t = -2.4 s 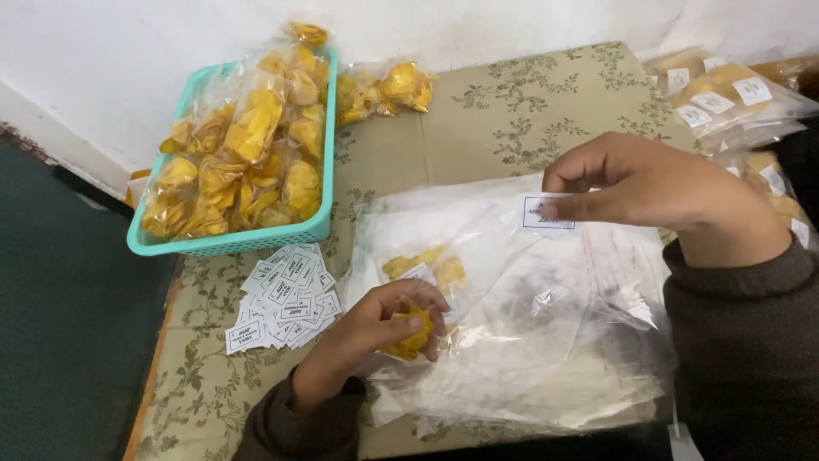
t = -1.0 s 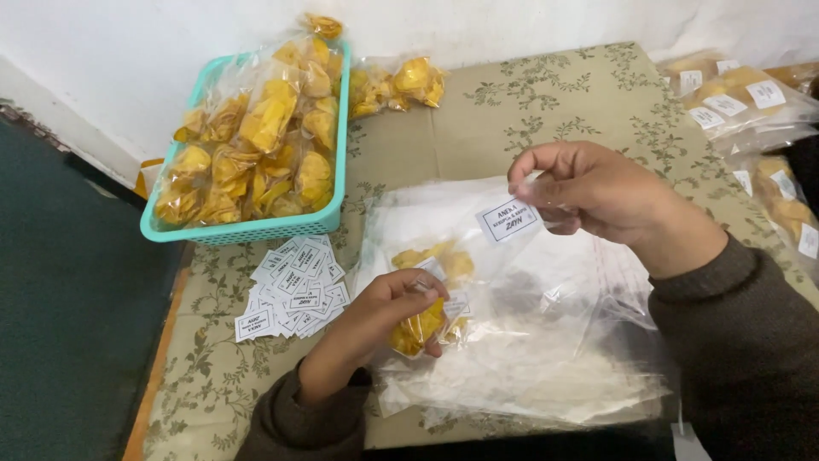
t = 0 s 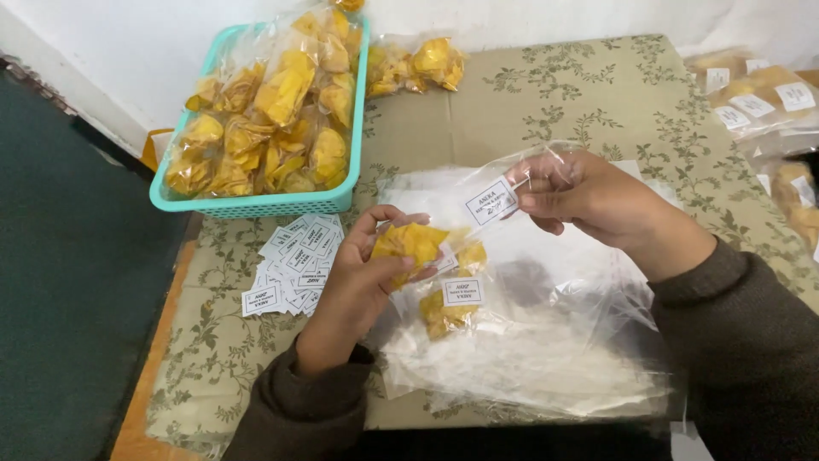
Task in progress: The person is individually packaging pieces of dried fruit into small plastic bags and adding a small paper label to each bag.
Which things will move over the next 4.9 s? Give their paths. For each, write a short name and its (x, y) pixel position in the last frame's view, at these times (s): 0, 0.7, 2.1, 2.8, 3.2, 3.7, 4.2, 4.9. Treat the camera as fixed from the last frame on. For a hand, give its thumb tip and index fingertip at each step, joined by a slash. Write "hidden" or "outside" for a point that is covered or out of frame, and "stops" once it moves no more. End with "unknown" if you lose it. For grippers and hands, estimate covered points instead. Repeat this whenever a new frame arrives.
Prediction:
small clear bag of yellow fruit chips: (416, 247) (424, 243) (425, 242) (431, 248) (430, 249) (427, 249) (438, 260) (435, 263)
small white printed label: (490, 202) (477, 222) (485, 229) (472, 235) (473, 238) (467, 242) (469, 260) (461, 259)
left hand: (410, 263)/(402, 221) (434, 258)/(415, 222) (428, 254)/(413, 236) (438, 257)/(425, 231) (437, 258)/(423, 233) (434, 254)/(424, 234) (447, 261)/(447, 239) (433, 247)/(440, 234)
right hand: (519, 204)/(503, 190) (491, 227)/(486, 214) (492, 231)/(480, 221) (473, 235)/(469, 229) (474, 235)/(465, 229) (473, 243)/(464, 230) (460, 245)/(460, 243) (459, 241)/(467, 236)

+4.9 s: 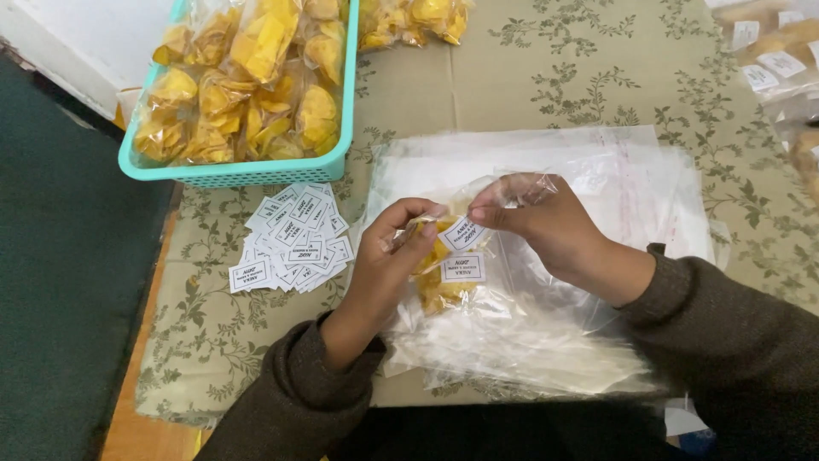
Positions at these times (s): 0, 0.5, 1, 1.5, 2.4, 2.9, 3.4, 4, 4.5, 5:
small clear bag of yellow fruit chips: (435, 238) (434, 242) (413, 200) (485, 236) (467, 262) (472, 243) (464, 236) (482, 223) (747, 98) (707, 224)
small white printed label: (463, 233) (460, 232) (417, 188) (488, 244) (480, 269) (486, 249) (486, 239) (510, 224) (779, 107) (734, 209)
large clear plastic bag with labeled packets: (525, 284) (525, 284) (525, 284) (525, 284) (525, 284) (525, 284) (525, 284) (525, 284) (554, 280) (549, 285)
left hand: (433, 221)/(441, 206) (440, 234)/(446, 204) (398, 210)/(397, 178) (444, 244)/(444, 211) (457, 264)/(466, 239) (461, 270)/(460, 235) (452, 247)/(437, 216) (458, 234)/(428, 198) (616, 246)/(583, 259) (656, 244)/(622, 259)
right hand: (462, 213)/(469, 208) (465, 206)/(472, 196) (620, 70)/(615, 53) (502, 208)/(499, 206) (483, 253)/(468, 241) (503, 250)/(488, 191) (504, 233)/(476, 232) (535, 207)/(509, 203) (787, 115)/(768, 119) (744, 202)/(711, 199)

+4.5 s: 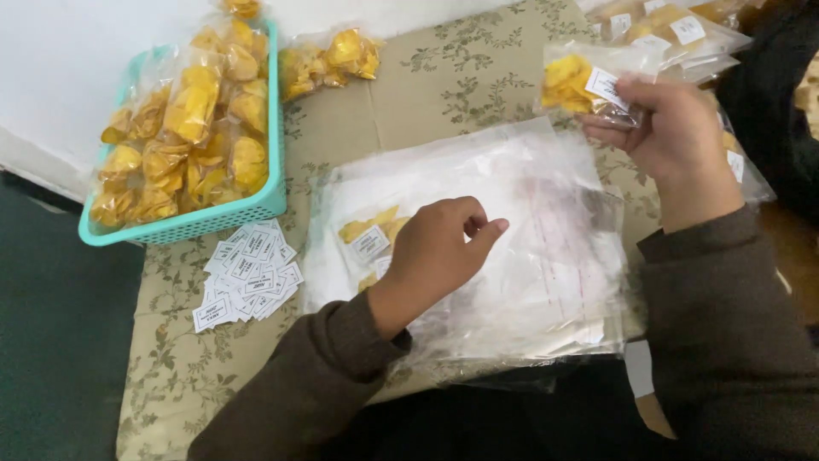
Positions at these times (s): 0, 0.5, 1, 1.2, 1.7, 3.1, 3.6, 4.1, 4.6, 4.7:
small clear bag of yellow fruit chips: (584, 85) (583, 192) (506, 293) (478, 279) (481, 331) (418, 348) (414, 348) hidden hidden hidden
small white printed label: (608, 87) (600, 175) (520, 243) (493, 266) (495, 311) (435, 353) (431, 354) (399, 357) stops
large clear plastic bag with labeled packets: (480, 266) (481, 272) (492, 273) (483, 268) (483, 277) (501, 303) (495, 308) stops
left hand: (499, 223)/(479, 239) (539, 216)/(517, 234) (542, 236)/(539, 221) (501, 295)/(502, 241) (442, 359)/(431, 264) (442, 334)/(413, 242) (432, 350)/(402, 278) (427, 351)/(394, 284) stops
right hand: (613, 92)/(605, 97) (605, 167)/(584, 170) (524, 243)/(502, 242) (501, 253)/(478, 242) (484, 283)/(491, 296) (497, 327)/(452, 337) (469, 299)/(443, 301) (461, 349)/(427, 330) (455, 377)/(411, 360) (456, 369)/(414, 352)

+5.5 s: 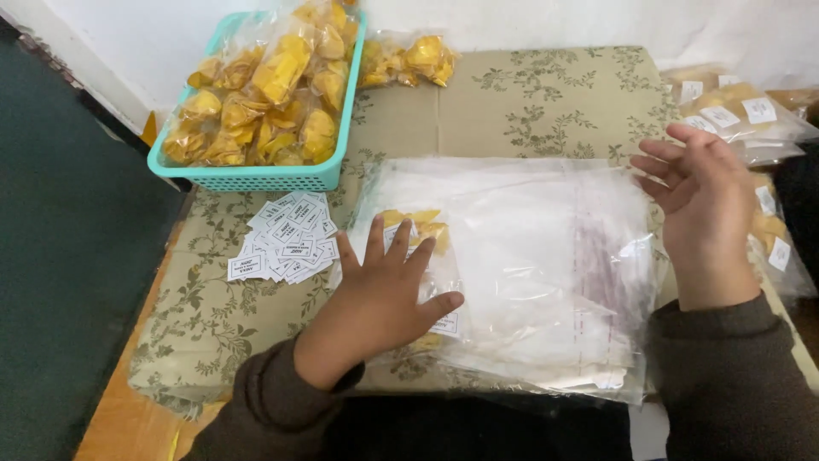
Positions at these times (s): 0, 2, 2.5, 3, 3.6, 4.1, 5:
small clear bag of yellow fruit chips: (426, 54) (584, 109) (539, 145) (535, 141) (412, 180) (438, 203) (460, 211)
right hand: (692, 141)/(671, 132) (674, 147)/(659, 106) (594, 217)/(578, 177) (591, 211)/(570, 177) (449, 244)/(421, 219) (473, 197)/(467, 189) (559, 106)/(559, 96)

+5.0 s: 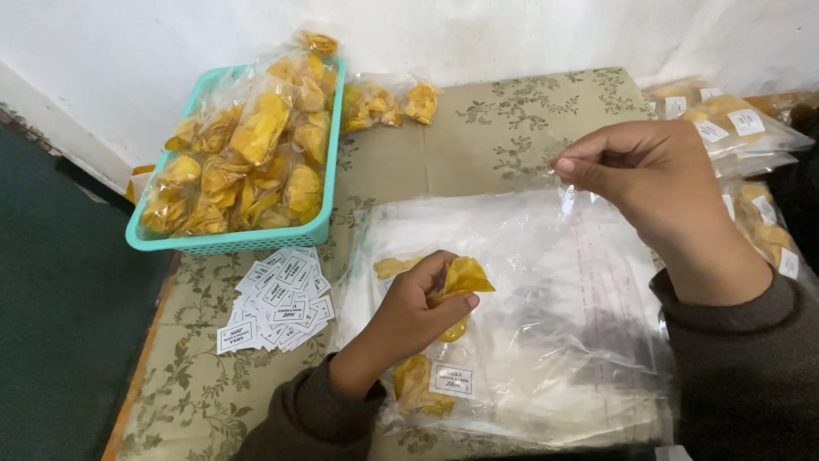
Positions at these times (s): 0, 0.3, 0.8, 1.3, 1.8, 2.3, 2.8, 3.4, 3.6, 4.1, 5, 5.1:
small white printed label: hidden hidden hidden hidden hidden hidden (526, 204) (648, 120) (613, 111) (523, 236) (493, 230) (492, 228)
left hand: (475, 297)/(466, 291) (471, 295)/(448, 291) (482, 323)/(473, 267) (470, 276)/(473, 253) (441, 272)/(443, 251) (424, 266)/(427, 263) (448, 264)/(460, 262) (463, 293)/(469, 274) (465, 295)/(471, 277) (470, 297)/(473, 289) (459, 274)/(462, 266) (458, 274)/(464, 262)
right hand: (557, 165)/(556, 155) (578, 170)/(568, 173) (591, 202)/(560, 222) unknown

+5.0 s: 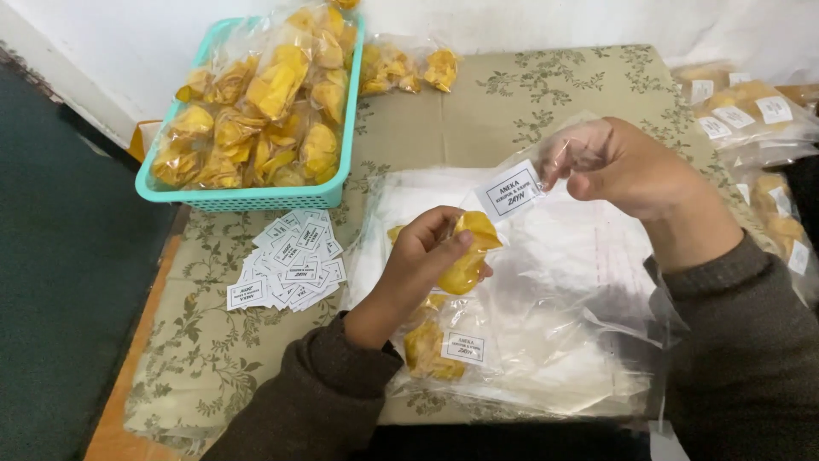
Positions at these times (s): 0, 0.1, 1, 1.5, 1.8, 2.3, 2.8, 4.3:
small clear bag of yellow fruit chips: (471, 247) (472, 246) (460, 233) (459, 219) (458, 220) (457, 222) (453, 217) (502, 210)
small white printed label: (511, 191) (508, 191) (491, 203) (487, 204) (488, 202) (485, 202) (483, 200) (507, 210)
left hand: (471, 236)/(474, 229) (470, 234)/(476, 225) (459, 222)/(455, 202) (450, 213)/(441, 202) (452, 215)/(443, 201) (463, 224)/(454, 199) (456, 221)/(445, 195) (446, 222)/(441, 180)
right hand: (559, 189)/(549, 185) (527, 191)/(544, 179) (511, 198)/(500, 196) (489, 210)/(489, 205) (489, 198)/(486, 198) (485, 198)/(490, 188) (487, 187)/(483, 189) (497, 194)/(514, 193)

